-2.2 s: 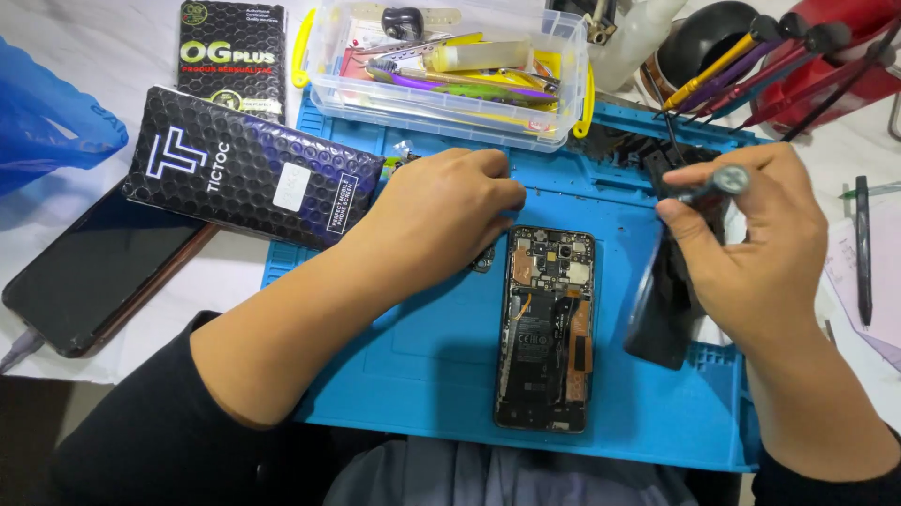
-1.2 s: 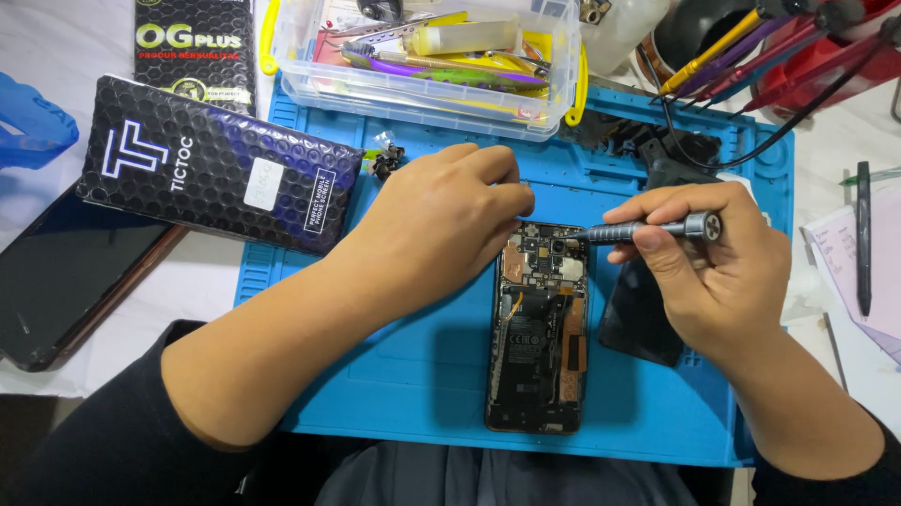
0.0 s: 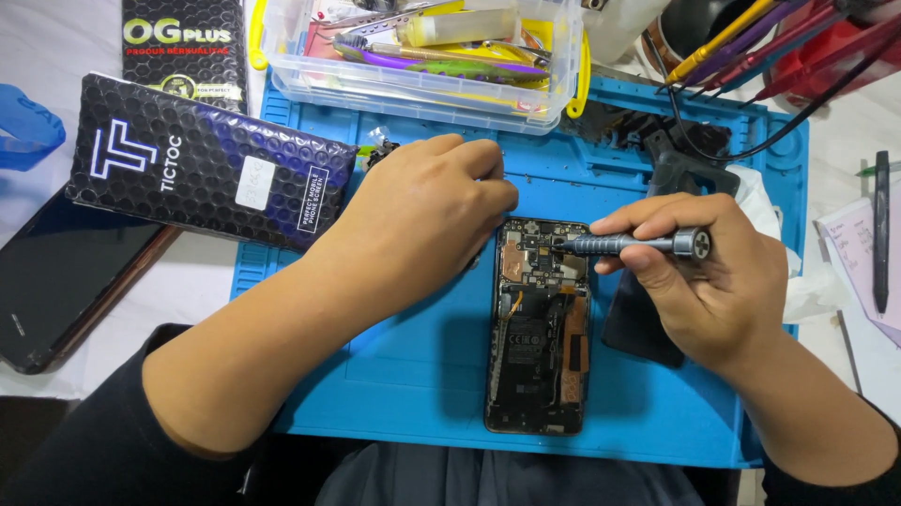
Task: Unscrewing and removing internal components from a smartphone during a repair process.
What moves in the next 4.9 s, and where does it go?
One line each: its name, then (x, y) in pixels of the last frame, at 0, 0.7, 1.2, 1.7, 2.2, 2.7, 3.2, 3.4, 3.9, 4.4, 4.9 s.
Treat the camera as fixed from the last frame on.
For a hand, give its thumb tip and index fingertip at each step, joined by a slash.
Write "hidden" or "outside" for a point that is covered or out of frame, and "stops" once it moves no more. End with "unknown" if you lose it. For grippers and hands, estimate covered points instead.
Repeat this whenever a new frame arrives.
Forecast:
opened smartphone with exposed internals: (539, 326) (539, 326) (539, 326) (539, 326) (539, 326) (535, 329) (541, 331) (548, 334) (558, 339) (555, 344) (548, 343)
gray precision screwdriver: (631, 245) (650, 253) (676, 242) (675, 242) (674, 233) (675, 238) (708, 261) (700, 262) (753, 267) (703, 251) (699, 246)
left hand: (497, 197)/(483, 220) (541, 249)/(524, 248) (479, 203)/(461, 223) (485, 204)/(492, 216) (473, 226)/(489, 232) (507, 208)/(493, 221) (508, 217)/(507, 229) (516, 223)/(519, 234) (535, 231)/(538, 240) (538, 231)/(544, 240) (506, 227)/(519, 230)
right hand: (631, 252)/(645, 236) (659, 268)/(668, 242) (677, 245)/(689, 228) (672, 245)/(685, 229) (669, 230)/(685, 218) (673, 235)/(689, 223) (729, 234)/(719, 230) (711, 235)/(699, 239) (796, 244)/(776, 234) (722, 218)/(705, 224) (713, 215)/(700, 220)

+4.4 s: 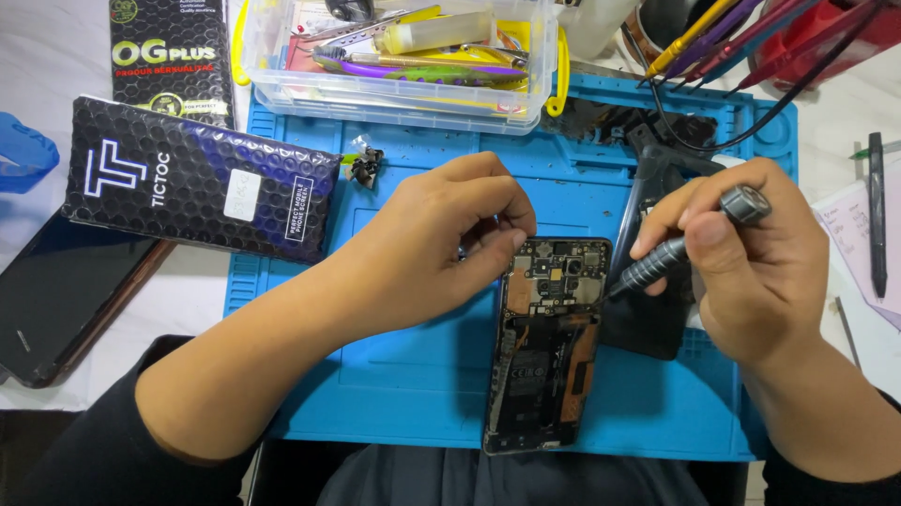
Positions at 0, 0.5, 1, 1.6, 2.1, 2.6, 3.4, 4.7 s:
opened smartphone with exposed internals: (546, 344) (545, 343) (567, 357) (566, 366) (568, 338) (568, 296) (583, 337) (559, 338)
gray precision screwdriver: (681, 249) (678, 244) (728, 274) (741, 292) (826, 228) (645, 307) (635, 358) (629, 364)
left hand: (518, 235)/(525, 244) (488, 231)/(500, 234) (476, 231)/(495, 244) (468, 239)/(494, 248) (487, 220)/(493, 236) (511, 204)/(530, 162) (620, 323)/(566, 248) (607, 308)/(578, 254)
right hand: (697, 215)/(683, 221) (689, 212)/(679, 217) (748, 260)/(730, 247) (795, 273)/(746, 265) (773, 224)/(766, 241) (583, 310)/(602, 287) (592, 365)/(581, 332) (585, 357)/(579, 347)

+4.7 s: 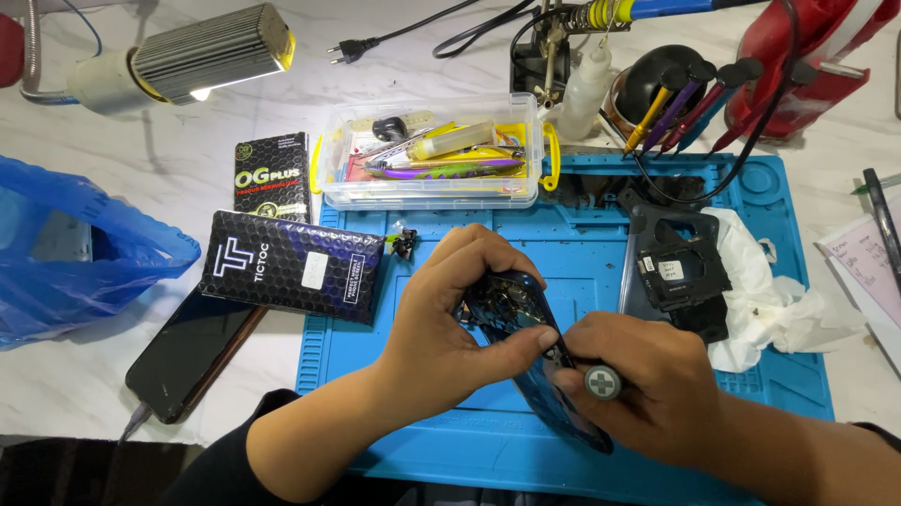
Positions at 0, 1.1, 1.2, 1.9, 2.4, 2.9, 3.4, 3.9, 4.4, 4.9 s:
opened smartphone with exposed internals: (535, 358) (514, 343) (519, 345) (527, 350) (530, 350) (525, 351) (537, 356) (535, 356) (538, 362) (530, 353)
gray precision screwdriver: (604, 382) (699, 321) (714, 330) (707, 390) (671, 414) (680, 418) (704, 386) (687, 423) (717, 367) (729, 420)
left hand: (557, 329)/(534, 291) (530, 305)/(515, 257) (532, 308)/(522, 259) (534, 326)/(530, 266) (539, 318)/(527, 264) (543, 335)/(531, 257) (550, 341)/(546, 272) (547, 334)/(542, 266) (554, 346)/(542, 285) (549, 328)/(540, 266)
right hand: (562, 375)/(567, 372) (714, 335)/(644, 302) (770, 348)/(665, 297) (662, 378)/(659, 359) (633, 418)/(630, 391) (635, 413)/(629, 386) (661, 379)/(649, 353) (640, 431)/(636, 382) (678, 373)/(659, 336) (774, 482)/(697, 388)

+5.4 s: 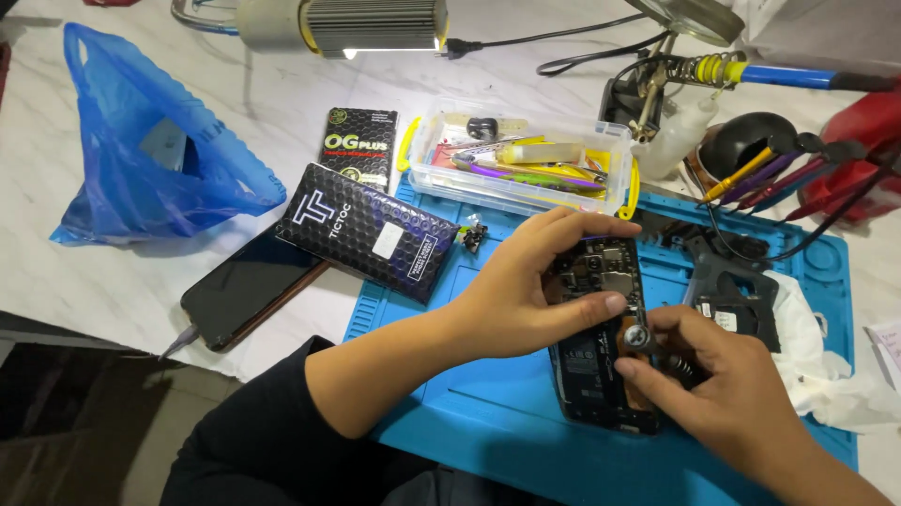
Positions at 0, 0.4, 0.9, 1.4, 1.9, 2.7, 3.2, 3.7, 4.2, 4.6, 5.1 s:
opened smartphone with exposed internals: (601, 335) (621, 370) (603, 404) (602, 398) (598, 391) (583, 390) (607, 410) (603, 404) (597, 401) stops
gray precision screwdriver: (655, 349) (691, 351) (652, 383) (646, 371) (642, 365) (638, 387) (631, 386) (636, 383) stops
thin blue string: hidden hidden hidden hidden outside outside outside (423, 58) (424, 61) (416, 57) (396, 59)
left hand: (622, 297)/(636, 236) (574, 230)/(596, 236) (464, 137)/(465, 145) (412, 160)/(415, 123) (306, 45)/(265, 1) (320, 13)/outside (511, 128)/(556, 111) (538, 191)/(554, 175) (556, 184)/(547, 180) (535, 150)/(518, 130) (468, 102)/(445, 100)
right hand: (626, 366)/(636, 338) (654, 375)/(655, 370) (624, 398)/(615, 397) (624, 385)/(615, 370) (625, 378)/(612, 364) (624, 401)/(602, 380) (625, 404)/(603, 368) (627, 399)/(606, 367) (622, 403)/(606, 369) stops

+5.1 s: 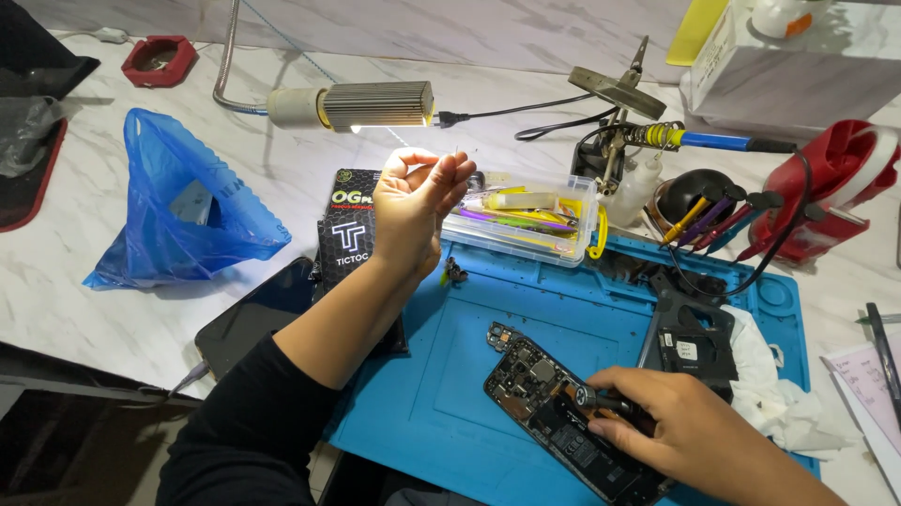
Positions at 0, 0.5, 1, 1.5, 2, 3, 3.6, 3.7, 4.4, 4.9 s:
opened smartphone with exposed internals: (573, 423) (572, 424) (588, 411) (585, 416) (588, 418) (594, 425) (595, 428) (593, 425) (581, 404) (582, 403)
gray precision screwdriver: (612, 403) (612, 406) (632, 408) (629, 412) (626, 412) (619, 419) (620, 415) (620, 412) (622, 393) (606, 366)
thin blue string: (391, 132) (415, 133) (437, 172) (454, 196) (457, 207) (465, 221) (463, 220) (463, 219) (413, 152) hidden
left hand: (449, 163)/(432, 162) (518, 220)/(526, 206) (546, 311)/(548, 308) (549, 322)/(554, 340) (567, 344)/(563, 358) (573, 364)/(536, 372) (580, 368)/(552, 375) (575, 357)/(556, 366) (458, 209)/(458, 218) (424, 175)/(425, 148)
right hand: (593, 424)/(583, 397) (596, 425)/(582, 393) (614, 422)/(602, 392) (607, 430)/(596, 396) (603, 426)/(594, 400) (599, 433)/(583, 404) (598, 428)/(586, 397) (597, 425)/(588, 395) (604, 408)/(590, 379) (609, 375)/(599, 365)

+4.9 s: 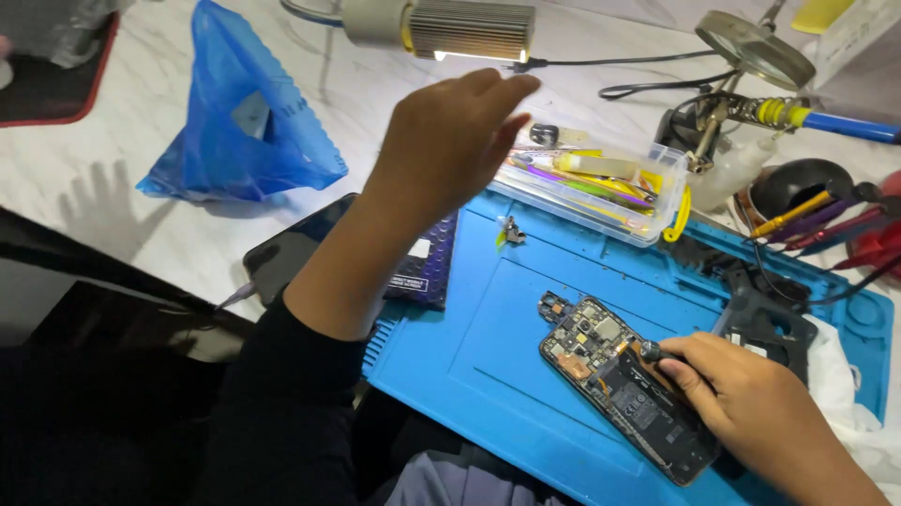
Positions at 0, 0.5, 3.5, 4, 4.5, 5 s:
opened smartphone with exposed internals: (631, 389) (634, 388) (620, 390) (620, 390) (621, 397) (619, 406)
gray precision screwdriver: (664, 357) (666, 357) (653, 362) (655, 361) (651, 374) (669, 390)
left hand: (517, 120)/(526, 88) (479, 229)/(489, 215) unknown
right hand: (667, 367)/(655, 354) (670, 367)/(670, 358) (657, 371)/(650, 357) (657, 371)/(651, 357) (636, 404)/(660, 377) (642, 412)/(661, 375)

